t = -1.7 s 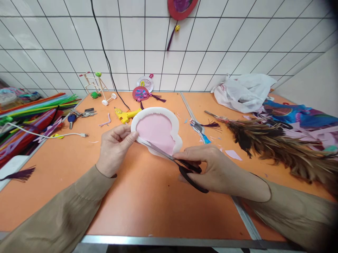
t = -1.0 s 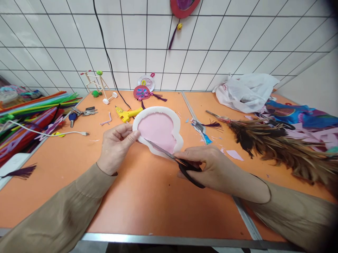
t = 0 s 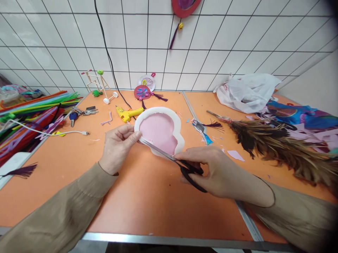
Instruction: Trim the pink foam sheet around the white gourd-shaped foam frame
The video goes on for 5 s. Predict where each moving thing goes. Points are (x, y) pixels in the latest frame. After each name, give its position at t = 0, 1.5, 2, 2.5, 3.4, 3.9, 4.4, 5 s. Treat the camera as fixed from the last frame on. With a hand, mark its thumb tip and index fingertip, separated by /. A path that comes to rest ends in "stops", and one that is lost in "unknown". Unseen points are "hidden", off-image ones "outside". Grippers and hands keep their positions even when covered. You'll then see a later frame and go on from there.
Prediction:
white gourd-shaped foam frame with pink backing sheet: (159, 131) (156, 130) (156, 128) (154, 122) (184, 82) (173, 81) (170, 84) (172, 84)
black-handled scissors: (177, 161) hidden (157, 188) (156, 190) (146, 184) stops
left hand: (147, 132)/(143, 133) (144, 129)/(140, 130) (144, 128)/(139, 129) (142, 121)/(139, 127) (165, 81)/(160, 87) (159, 84)/(157, 92) (158, 89)/(155, 96) (161, 90)/(157, 99)

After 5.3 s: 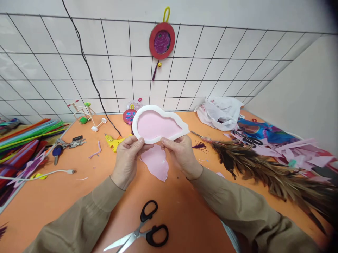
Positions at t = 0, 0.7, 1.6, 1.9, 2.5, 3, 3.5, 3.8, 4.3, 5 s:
left hand: (149, 137)/(145, 138) (149, 139)/(148, 135) (152, 139)/(147, 146) (153, 141)/(151, 140) (153, 140)/(151, 139) (153, 138)/(151, 138) (153, 136)/(151, 134) (155, 137)/(152, 134) (151, 135)/(150, 134) (148, 133)/(147, 134)
right hand: (160, 138)/(165, 145) (164, 138)/(169, 141) (164, 138)/(168, 137) (163, 140)/(168, 138) (163, 140)/(168, 137) (161, 135)/(165, 131) (159, 133)/(166, 133) (159, 133)/(167, 135) (158, 133)/(164, 136) (155, 131)/(162, 134)

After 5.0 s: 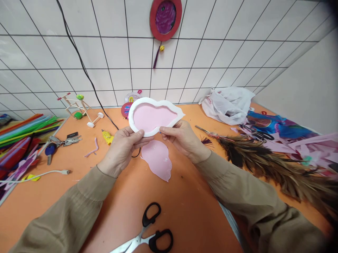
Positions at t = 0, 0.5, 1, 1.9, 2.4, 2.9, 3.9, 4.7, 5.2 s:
white gourd-shaped foam frame with pink backing sheet: (154, 117) (155, 117) (154, 117) (142, 107) (143, 109) (138, 104) (145, 114) (146, 120) (148, 123)
black-handled scissors: (142, 238) (142, 238) (142, 238) (142, 238) (137, 243) (142, 215) (174, 138) (175, 141) (171, 143)
left hand: (149, 130)/(148, 131) (149, 131)/(146, 131) (148, 132)/(150, 132) (143, 124)/(140, 124) (143, 125)/(141, 126) (137, 121)/(134, 121) (136, 127)/(136, 127) (139, 135)/(138, 135) (138, 136)/(138, 137)
right hand: (157, 128)/(164, 131) (158, 128)/(164, 131) (158, 130)/(166, 134) (155, 166)/(154, 165) (152, 248)/(148, 230) (158, 211)/(142, 207) (188, 139)/(169, 134) (186, 146)/(181, 152) (182, 149)/(178, 153)

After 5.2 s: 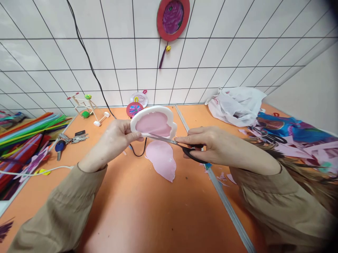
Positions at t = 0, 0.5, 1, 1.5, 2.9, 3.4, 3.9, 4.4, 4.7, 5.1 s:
right hand: (188, 149)/(183, 154) (187, 148)/(182, 153) (188, 148)/(173, 150) (186, 148)/(172, 150) (188, 149)/(177, 152) (187, 148)/(174, 149) (185, 148)/(173, 148) (184, 147)/(173, 149) (183, 148)/(171, 150) (182, 148)/(168, 144)

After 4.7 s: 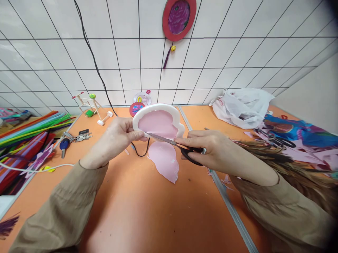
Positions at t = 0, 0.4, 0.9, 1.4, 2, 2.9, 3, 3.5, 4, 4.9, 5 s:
white gourd-shaped foam frame with pink backing sheet: (158, 123) (158, 122) (155, 118) (148, 106) (150, 106) (151, 109) (150, 109) (151, 108) (151, 108) (156, 114) (157, 114)
black-handled scissors: (177, 144) (177, 144) (179, 149) (178, 151) (176, 152) (173, 159) (173, 159) (176, 147) (178, 141) stops
left hand: (148, 134)/(148, 136) (148, 133)/(150, 135) (148, 130)/(146, 130) (146, 122)/(142, 121) (145, 122)/(143, 122) (145, 125)/(143, 124) (146, 125)/(144, 124) (149, 125)/(145, 124) (148, 123)/(144, 121) (148, 125)/(148, 126) (147, 125)/(148, 127)
right hand: (186, 149)/(175, 151) (186, 149)/(171, 145) (191, 154)/(181, 159) (186, 159)/(173, 156) (183, 162)/(179, 164) (180, 169)/(171, 172) (180, 169)/(171, 172) (175, 162)/(163, 149) (186, 146)/(171, 138) (188, 145)/(177, 145) (188, 145)/(178, 145)

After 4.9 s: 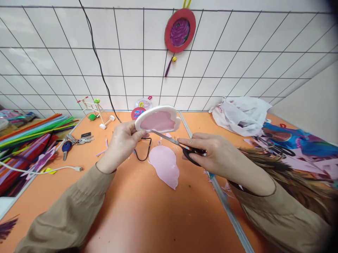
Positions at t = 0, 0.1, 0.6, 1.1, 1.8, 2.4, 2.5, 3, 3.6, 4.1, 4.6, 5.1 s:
white gourd-shaped foam frame with pink backing sheet: (158, 119) (159, 120) (159, 120) (159, 119) (159, 119) (159, 120) (160, 120) (161, 122) (159, 121) (150, 112) (151, 108) (162, 114)
black-handled scissors: (180, 144) (180, 144) (179, 144) (178, 144) (177, 144) (177, 144) (177, 144) (176, 144) (176, 145) (176, 155) (152, 213) (152, 224)
left hand: (150, 130)/(150, 131) (150, 130)/(151, 132) (150, 130)/(151, 132) (149, 130)/(150, 131) (149, 129)/(149, 131) (150, 130)/(150, 130) (150, 130)/(151, 131) (150, 130)/(152, 133) (149, 130)/(151, 131) (144, 124)/(143, 123) (149, 124)/(146, 124) (160, 131)/(159, 133)
right hand: (189, 150)/(178, 150) (189, 150)/(179, 150) (186, 150)/(180, 152) (186, 149)/(177, 147) (187, 149)/(176, 142) (185, 150)/(175, 146) (184, 150)/(177, 148) (183, 150)/(178, 153) (184, 149)/(176, 150) (185, 161)/(174, 160) (159, 216)/(160, 212) (159, 197)/(148, 179)

